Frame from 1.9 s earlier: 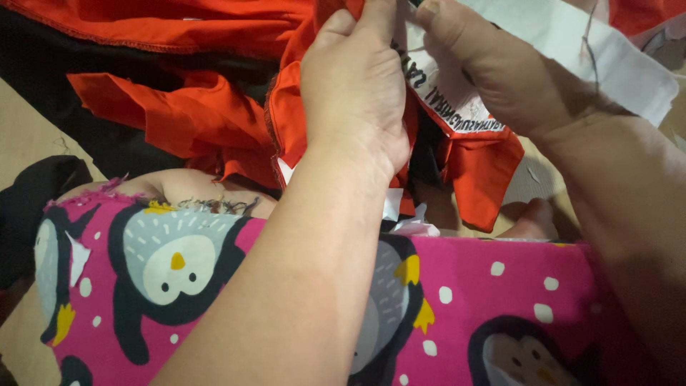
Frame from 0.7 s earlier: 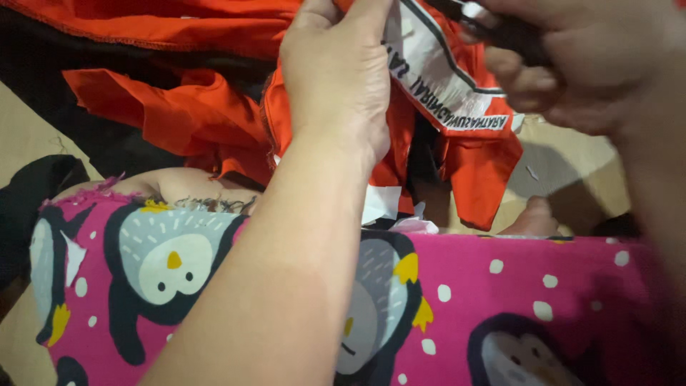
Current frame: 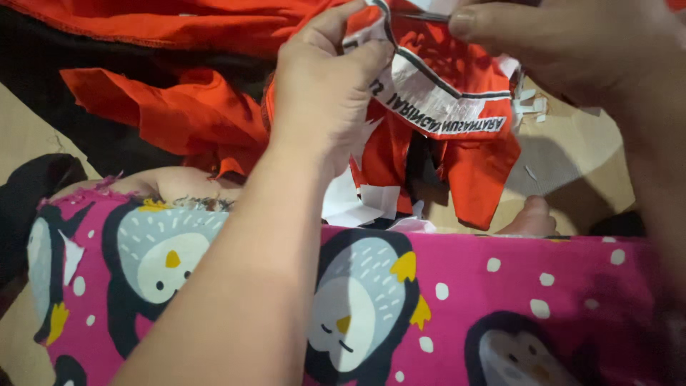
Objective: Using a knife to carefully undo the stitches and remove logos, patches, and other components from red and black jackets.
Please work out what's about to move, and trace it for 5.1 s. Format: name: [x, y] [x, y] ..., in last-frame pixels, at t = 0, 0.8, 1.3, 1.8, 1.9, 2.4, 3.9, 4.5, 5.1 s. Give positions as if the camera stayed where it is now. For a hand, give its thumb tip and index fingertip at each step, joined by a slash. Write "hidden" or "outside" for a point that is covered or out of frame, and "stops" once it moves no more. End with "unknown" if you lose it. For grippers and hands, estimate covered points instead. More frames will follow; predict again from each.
red and black jacket with white lettered patch: [413, 91] [407, 122] [404, 125] [411, 119] [412, 92] [429, 69] [443, 66] [446, 70] [445, 72]
small black-handled knife: [439, 17] [454, 31] [445, 40] [459, 19] [476, 9] [482, 12] [464, 29] [467, 25] [469, 23]
left hand: [392, 47]/[391, 7] [400, 91]/[422, 34] [400, 95]/[420, 55] [410, 76]/[416, 28] [394, 51]/outside [409, 24]/[416, 39] [436, 32]/[417, 16] [439, 20]/[423, 12] [437, 13]/[413, 22]
right hand: [461, 17]/[464, 36] [478, 33]/[531, 54] [462, 47]/[464, 61] [477, 29]/[507, 57] [483, 16]/[529, 31] [496, 24]/[484, 51] [477, 43]/[483, 39] [479, 42]/[482, 36] [475, 36]/[492, 28]

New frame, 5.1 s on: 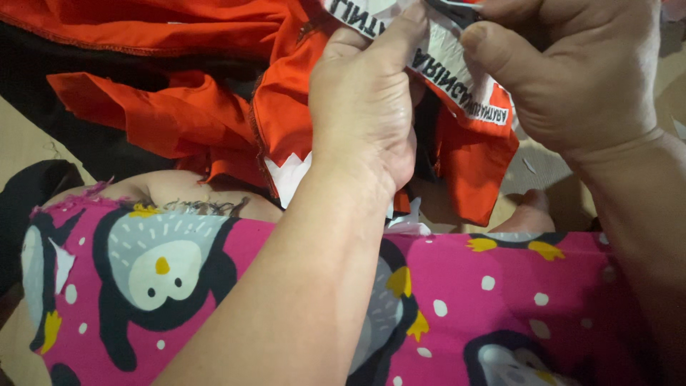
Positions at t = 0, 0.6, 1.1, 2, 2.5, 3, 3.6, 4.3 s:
red and black jacket with white lettered patch: [434, 64] [432, 64] [434, 57] [418, 64] [421, 65] [417, 72] [413, 77] [411, 82]
small black-handled knife: [459, 13] [448, 5] [446, 1] [424, 2] outside outside [394, 0] [396, 5]
left hand: [422, 4]/[399, 14] outside [421, 6]/[407, 1] outside/[363, 7] outside/[366, 15] outside/[365, 19] outside/[363, 25] [380, 6]/[366, 27]
right hand: [465, 26]/[482, 18] [459, 22]/[474, 7] [460, 14]/[466, 15] [438, 3]/[467, 9] outside/[467, 65] [415, 6]/[437, 24] [407, 11]/[424, 22] [406, 11]/[439, 51]

